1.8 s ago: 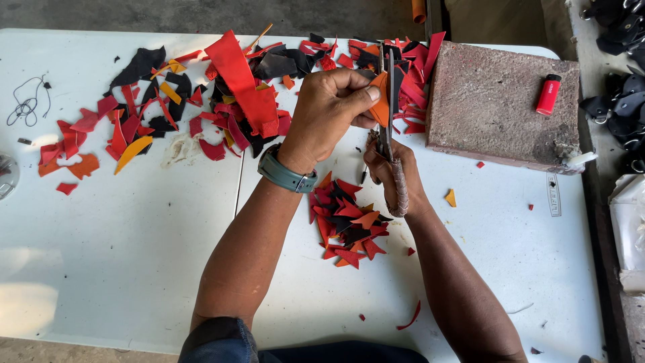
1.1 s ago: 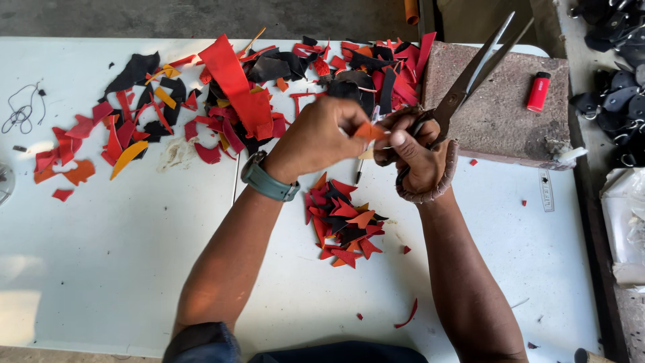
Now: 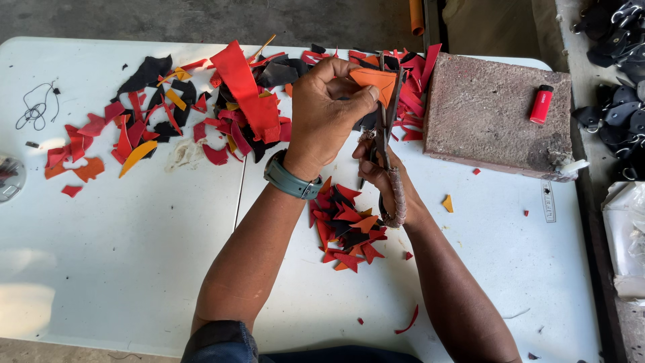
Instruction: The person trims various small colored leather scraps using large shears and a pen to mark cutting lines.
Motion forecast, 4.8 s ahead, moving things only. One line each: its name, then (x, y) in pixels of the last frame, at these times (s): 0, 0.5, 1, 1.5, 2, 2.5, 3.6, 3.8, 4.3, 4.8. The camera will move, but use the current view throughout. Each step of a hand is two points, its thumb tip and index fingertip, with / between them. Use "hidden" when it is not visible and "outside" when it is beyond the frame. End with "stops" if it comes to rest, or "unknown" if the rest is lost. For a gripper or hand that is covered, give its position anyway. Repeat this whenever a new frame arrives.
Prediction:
large metal shears: (384, 143) (386, 144) (385, 144) (387, 150) (394, 139) (395, 139) (405, 129) (379, 146) stops
small orange leather piece: (378, 83) (371, 82) (371, 84) (380, 107) (389, 104) (387, 102) (367, 112) (369, 83) stops
left hand: (373, 91)/(369, 78) (370, 89)/(364, 78) (365, 78)/(359, 70) (374, 105)/(369, 101) (380, 113)/(370, 115) (379, 115)/(368, 112) (368, 111)/(366, 95) (362, 84)/(360, 73) (368, 79)/(365, 68) (366, 79)/(362, 69)
right hand: (361, 166)/(358, 158) (365, 165)/(369, 168) (371, 172)/(371, 173) (374, 179)/(373, 174) (374, 168)/(372, 172) (375, 164)/(375, 169) (363, 151)/(367, 159) (362, 167)/(362, 169) (364, 165)/(365, 162) (355, 155)/(370, 178)

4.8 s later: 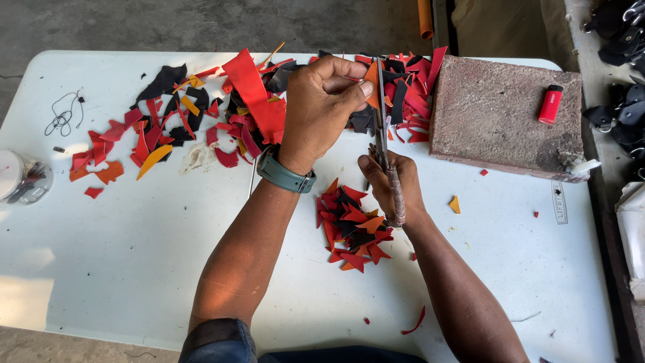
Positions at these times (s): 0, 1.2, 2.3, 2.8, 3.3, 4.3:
large metal shears: (383, 147) (424, 126) (421, 129) (497, 125) (491, 136) (485, 131)
small orange leather piece: (373, 85) (370, 137) (369, 137) (367, 172) (365, 206) (365, 206)
pen: hidden hidden hidden (385, 145) (385, 145) (402, 133)
small beige template: hidden hidden hidden (388, 159) (386, 160) (350, 144)
left hand: (367, 83)/(364, 72) (340, 87)/(363, 94) (365, 109)/(370, 115) (365, 182)/(365, 184) (381, 162)/(374, 161) (343, 153)/(337, 142)
right hand: (359, 158)/(375, 180) (381, 148)/(379, 157) (380, 149)/(379, 158) (479, 151)/(497, 132) (490, 163)/(515, 141) (394, 159)/(401, 133)

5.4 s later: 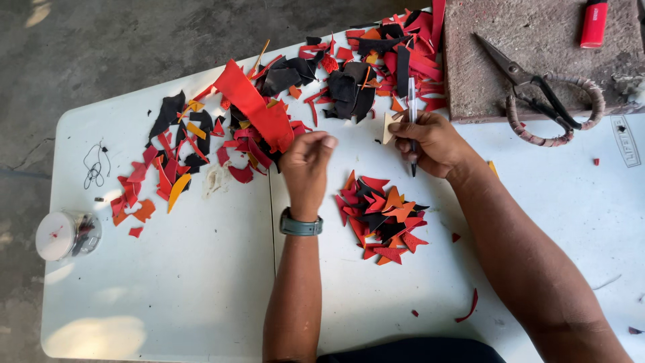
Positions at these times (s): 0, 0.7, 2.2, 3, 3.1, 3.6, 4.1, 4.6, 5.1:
pen: (412, 126) (410, 130) (378, 143) (389, 143) (385, 150) (393, 169) (380, 147) (388, 154) (394, 135)
small beige template: (389, 127) (391, 127) (374, 151) (376, 147) (369, 152) (371, 150) (373, 148) (383, 143) (407, 129)
large red leather strip: (256, 105) (253, 105) (313, 112) (303, 88) (323, 60) (400, 95) (367, 81) (380, 91) (380, 91)
left hand: (332, 139)/(328, 134) (281, 140)/(280, 138) (364, 152)/(364, 146) (328, 117)/(332, 89) (351, 104)/(351, 74) (399, 110)/(402, 87) (366, 84)/(357, 57) (315, 141)/(307, 130) (383, 118)/(389, 86)
right hand: (396, 128)/(397, 130) (394, 128)/(397, 127) (378, 151)/(369, 136) (379, 146)/(372, 138) (378, 151)/(368, 143) (378, 150)/(380, 146) (380, 146)/(369, 130) (392, 137)/(389, 123) (416, 125)/(394, 106)

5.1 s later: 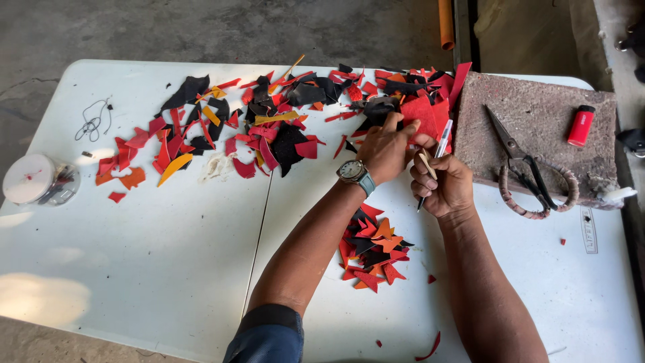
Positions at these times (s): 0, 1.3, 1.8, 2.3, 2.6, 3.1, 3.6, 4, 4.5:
broad black leather piece: (287, 146) (287, 146) (287, 146) (300, 139) (266, 106) (270, 127) (338, 151) (340, 153) (350, 158)
left hand: (402, 147)/(416, 122) (386, 156)/(380, 138) (380, 150)/(377, 131) (310, 144)/(299, 125) (273, 128)/(266, 107) (266, 124)/(271, 113) (338, 159)/(341, 142) (337, 154)/(343, 137) (346, 145)/(343, 147)
right hand: (435, 162)/(420, 140) (429, 163)/(412, 143) stops

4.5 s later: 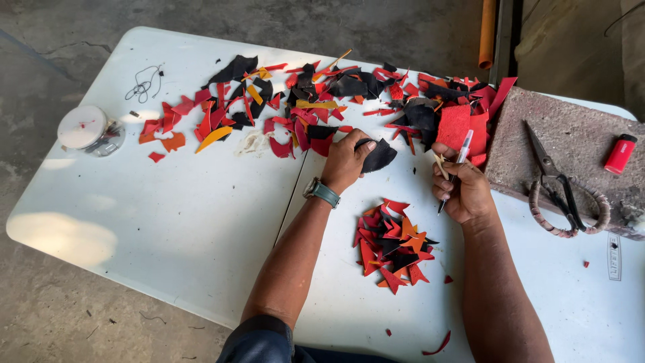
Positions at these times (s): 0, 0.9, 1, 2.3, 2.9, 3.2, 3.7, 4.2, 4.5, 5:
broad black leather piece: (377, 154) (417, 141) stops
curved yellow leather scrap: (214, 137) (214, 137) (214, 137) (214, 137) (223, 130) (310, 151) (319, 155) stops
bunch of mixed leather scraps: (230, 104) (230, 104) (230, 104) (230, 104) (230, 104) (230, 104) (230, 107) (288, 110) (307, 114) (304, 119)
left hand: (374, 143)/(370, 144) (336, 145)/(323, 129) (330, 149)/(314, 134) (364, 140)/(361, 131) (238, 135)/(219, 122) (321, 160)/(313, 146) (209, 117)/(189, 106) (292, 120)/(286, 111) (324, 119)/(319, 106) (207, 111)/(174, 95)

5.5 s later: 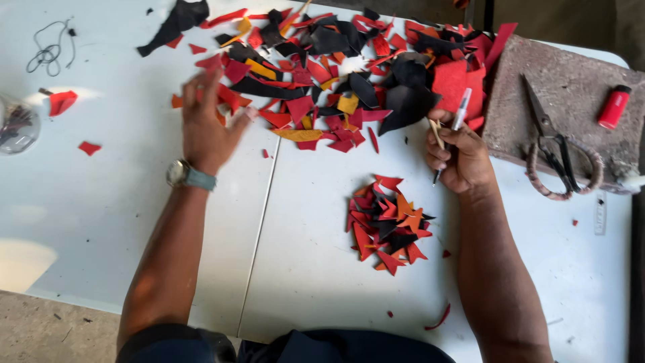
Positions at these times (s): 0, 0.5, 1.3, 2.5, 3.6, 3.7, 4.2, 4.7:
pen: (451, 136) (450, 129) (454, 132) (446, 127) (448, 135) (458, 138) (482, 133) (466, 133)
small beige template: (437, 132) (441, 125) (445, 127) (439, 124) (435, 138) (446, 143) (478, 139) (457, 137)
large red leather strip: (458, 88) (458, 88) (458, 88) (458, 88) (458, 88) (458, 88) (449, 92) (383, 76)
broad black leather piece: (406, 107) (406, 107) (406, 107) (406, 107) (406, 107) (406, 107) (387, 80) (342, 120)
pile of cut leather shapes: (388, 224) (409, 234) (364, 253) (356, 256) stops
long black leather scrap: (178, 23) (178, 23) (178, 23) (178, 23) (244, 51) (252, 52) (236, 53) (236, 53)
bunch of mixed leather scraps: (272, 86) (272, 86) (272, 86) (272, 86) (279, 79) (285, 79) (271, 82) (271, 82)
left hand: (249, 115)/(217, 81) (434, 272)/(453, 217) (354, 237)/(363, 180) (183, 38)/(189, 41) (355, 111)/(357, 88) (361, 116)/(356, 89) (445, 111)/(452, 81) (367, 69)/(364, 46)
right hand: (445, 132)/(436, 116) (449, 127)/(441, 109) (454, 127)/(445, 111) (448, 122)/(439, 106) (442, 138)/(434, 124) (452, 140)/(444, 126) (487, 135)/(480, 120) (465, 134)/(461, 121)

